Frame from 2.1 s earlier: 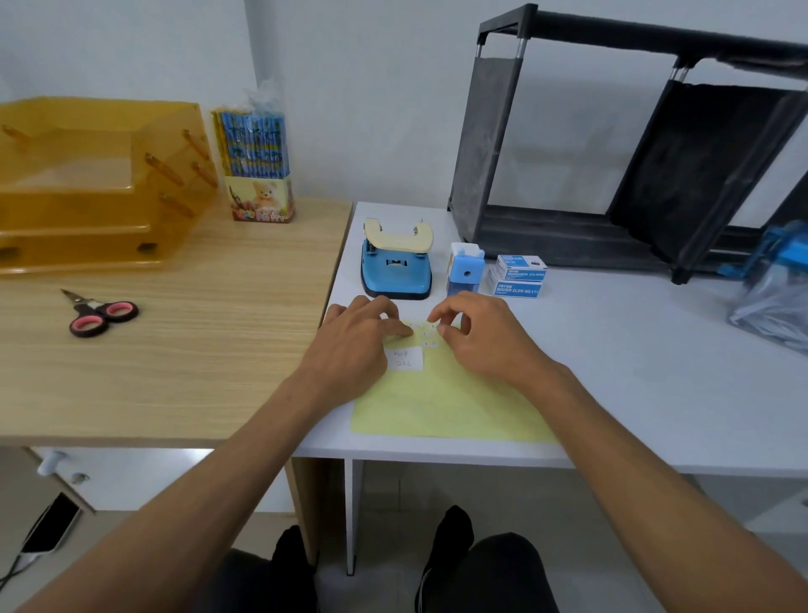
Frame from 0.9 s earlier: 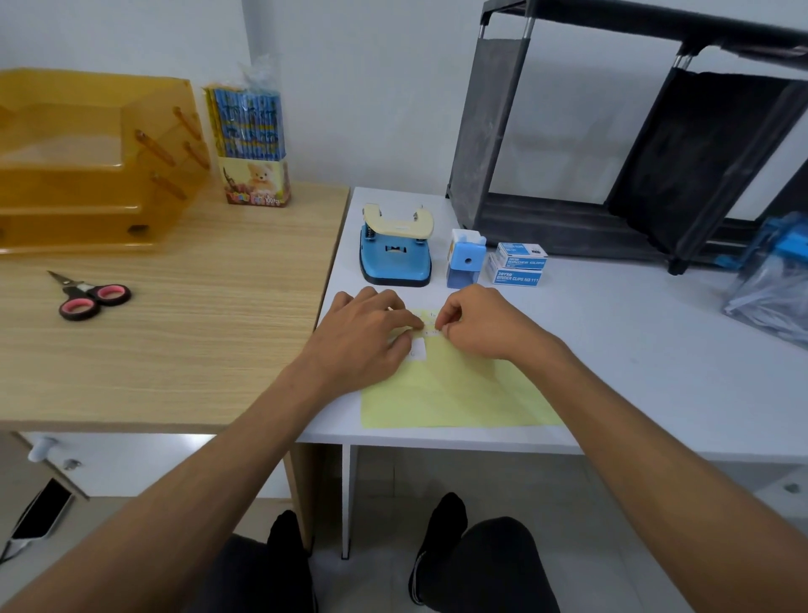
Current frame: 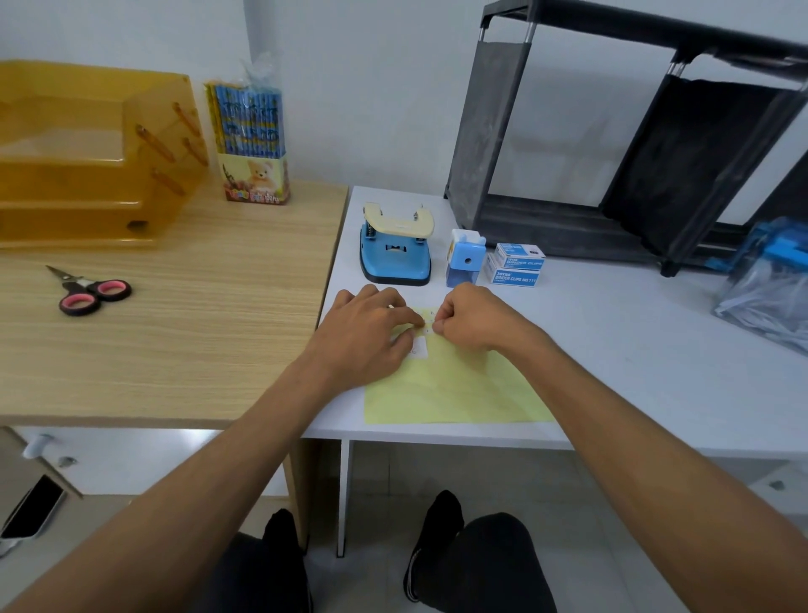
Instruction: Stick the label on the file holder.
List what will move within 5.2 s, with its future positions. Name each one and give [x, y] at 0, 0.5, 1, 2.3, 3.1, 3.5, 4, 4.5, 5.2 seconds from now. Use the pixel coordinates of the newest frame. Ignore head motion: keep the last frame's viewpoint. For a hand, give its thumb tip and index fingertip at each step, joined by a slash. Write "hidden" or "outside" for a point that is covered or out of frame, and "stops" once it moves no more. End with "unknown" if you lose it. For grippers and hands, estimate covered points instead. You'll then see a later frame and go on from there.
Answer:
small white label: [431, 327] [450, 316] hidden [497, 273] [621, 310] [642, 315] [636, 273] [609, 63] outside
yellow label backing sheet: [454, 374] [460, 372] [450, 373] [394, 351] stops
left hand: [412, 324]/[424, 309] [413, 316]/[422, 312] [420, 306]/[437, 300] [493, 258]/[491, 276] [612, 302]/[604, 308] [626, 309]/[628, 313] [634, 224]/[629, 239] outside/[609, 23] outside
right hand: [435, 323]/[438, 325] [452, 312]/[450, 321] [464, 306]/[463, 315] [500, 272]/[502, 266] [624, 309]/[620, 296] [637, 315]/[630, 319] [638, 278]/[625, 278] [609, 71]/[604, 74] outside

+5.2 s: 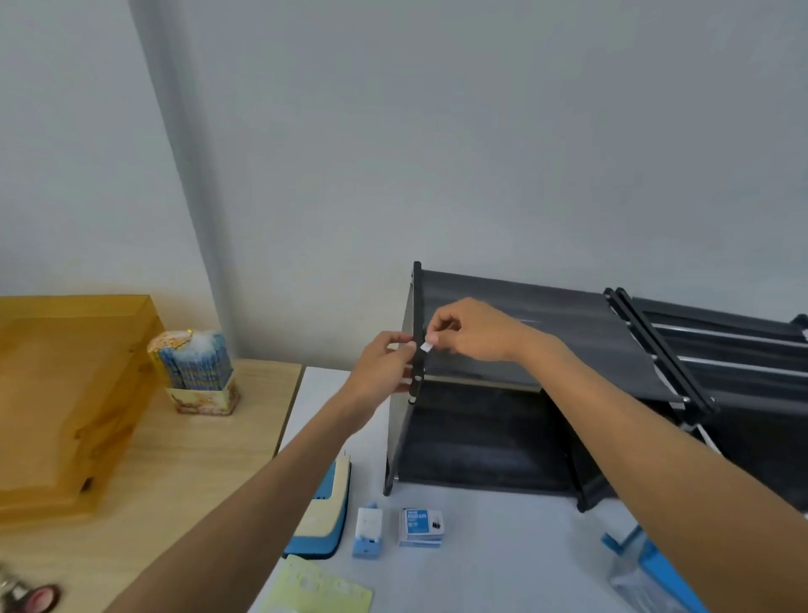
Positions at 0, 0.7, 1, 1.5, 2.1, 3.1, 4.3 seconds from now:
small white label: [425, 346] [420, 355] [419, 356] [420, 358] [420, 356] [420, 361] [417, 362]
left hand: [409, 343]/[414, 340] [422, 350]/[415, 335] stops
right hand: [426, 338]/[427, 346] [414, 346]/[415, 351] [413, 347]/[416, 351] [416, 342]/[418, 345] [415, 335]/[416, 340] [412, 344]/[415, 346] [407, 344]/[419, 339]

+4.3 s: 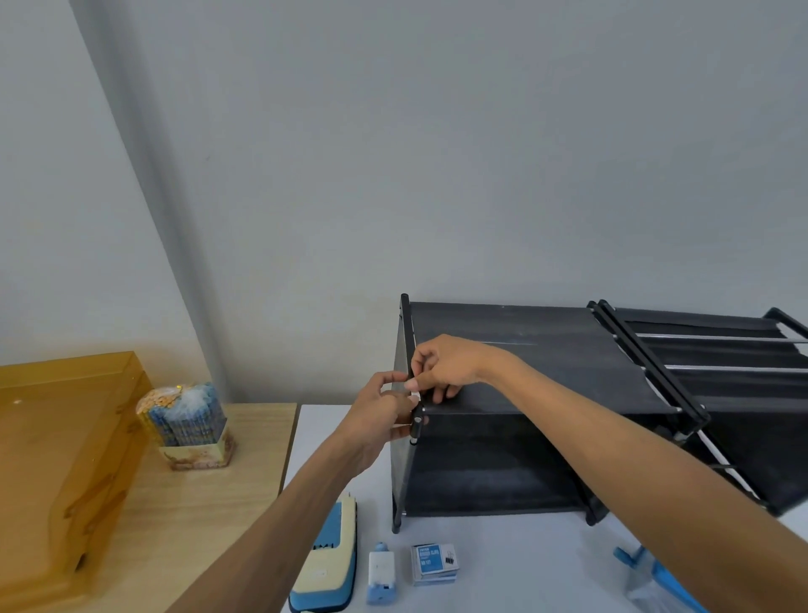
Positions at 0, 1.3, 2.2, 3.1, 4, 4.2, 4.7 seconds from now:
left hand: [418, 395]/[412, 378] [411, 401]/[409, 378] outside outside stops
right hand: [404, 385]/[414, 377] [410, 381]/[419, 381] outside outside stops

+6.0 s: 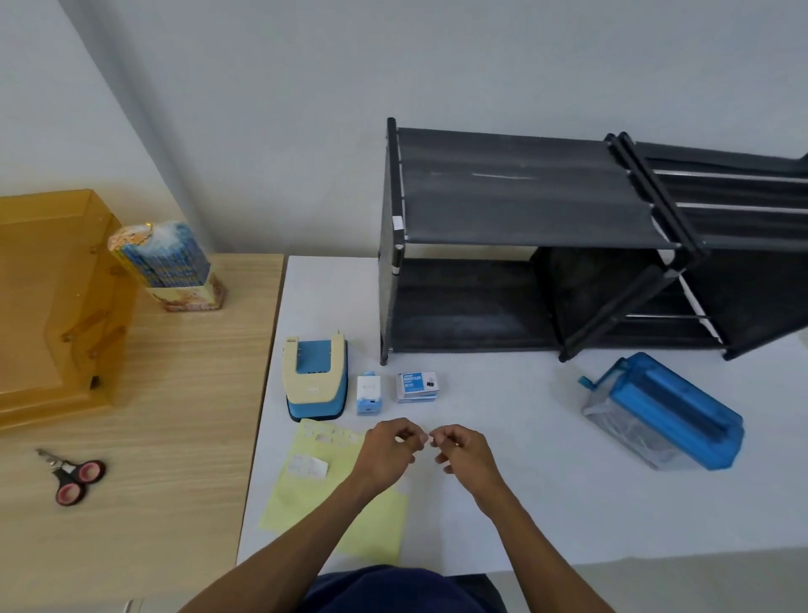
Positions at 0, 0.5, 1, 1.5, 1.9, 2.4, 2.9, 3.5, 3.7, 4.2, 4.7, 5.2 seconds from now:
small white label: [429, 439] [540, 425] [666, 379] [740, 221] [702, 230] [710, 229] [702, 230] stops
left hand: [420, 435]/[427, 440] [532, 423]/[545, 430] [642, 360]/[651, 369] [713, 232]/[712, 212] [696, 239]/[694, 215] [703, 241]/[705, 227] [696, 242]/[694, 235] stops
right hand: [444, 438]/[432, 439] [547, 423]/[542, 427] [672, 367]/[673, 370] [742, 216]/[737, 223] [707, 223]/[707, 231] [700, 225]/[703, 233] [696, 222]/[699, 229] [689, 229]/[690, 222] [682, 223]/[686, 217] [676, 219]/[684, 214] [678, 219]/[683, 221] [683, 216]/[687, 221]

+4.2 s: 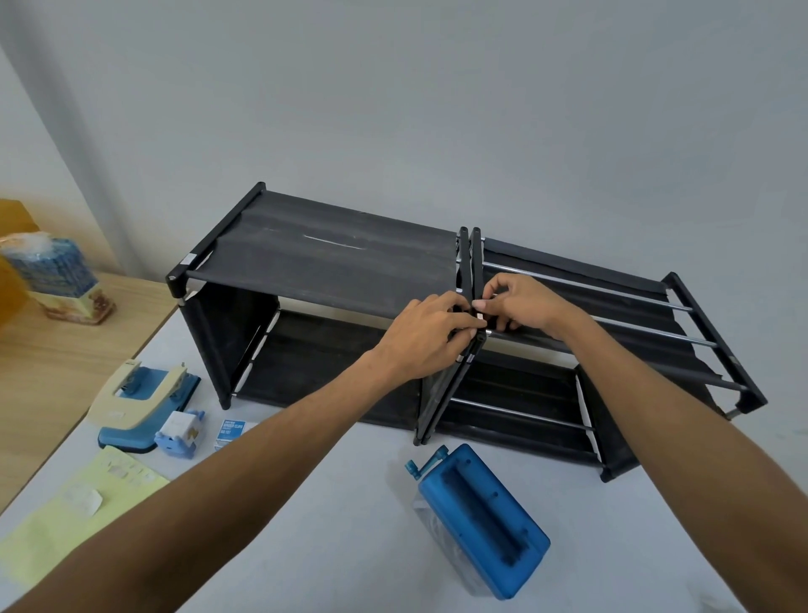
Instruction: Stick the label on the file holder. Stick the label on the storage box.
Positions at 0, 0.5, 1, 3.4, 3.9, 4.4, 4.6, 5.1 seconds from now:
left hand: [470, 326]/[481, 319] [471, 327]/[481, 321] [470, 326]/[482, 318] [407, 348]/[413, 325] [272, 397]/[281, 392] [137, 423]/[151, 411] [97, 401]/[91, 391] [109, 393]/[101, 413]
right hand: [470, 305]/[482, 302] [470, 305]/[479, 308] [474, 303]/[483, 309] [14, 389]/[23, 404] outside [132, 416]/[127, 436] [156, 426]/[152, 431] [142, 390]/[160, 385]

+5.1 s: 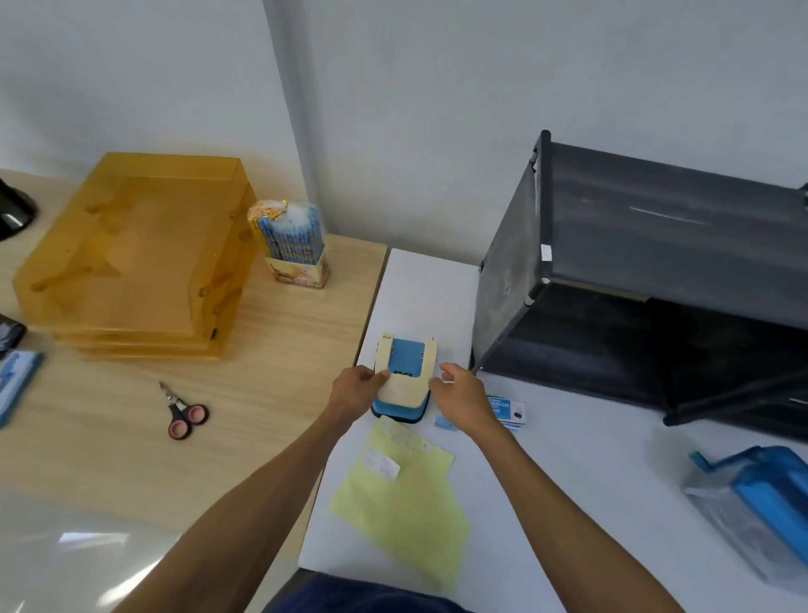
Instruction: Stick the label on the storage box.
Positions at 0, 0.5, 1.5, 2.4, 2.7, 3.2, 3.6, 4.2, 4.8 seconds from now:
blue and cream hole punch: [404, 377] [401, 366] [418, 307] stops
blue and white pencil sharpener: [444, 421] [444, 421] [444, 421] [453, 402] [453, 409] [452, 409] [448, 405] [449, 362] [451, 358]
stack of blue and white staple boxes: [506, 412] [506, 412] hidden hidden [497, 411] [498, 413] [488, 414] stops
left hand: [384, 369]/[377, 387] [384, 354]/[376, 371] [403, 298]/[395, 312] [436, 411]/[451, 374] [459, 439]/[458, 387] [463, 429]/[459, 386] [457, 423]/[454, 382] [456, 381]/[449, 345] [440, 392]/[430, 356]
right hand: [437, 375]/[437, 366] [414, 375]/[416, 356] [424, 323]/[448, 291] [482, 390]/[477, 382] [492, 434]/[504, 398] [504, 440]/[514, 393] [493, 430]/[496, 394] stops

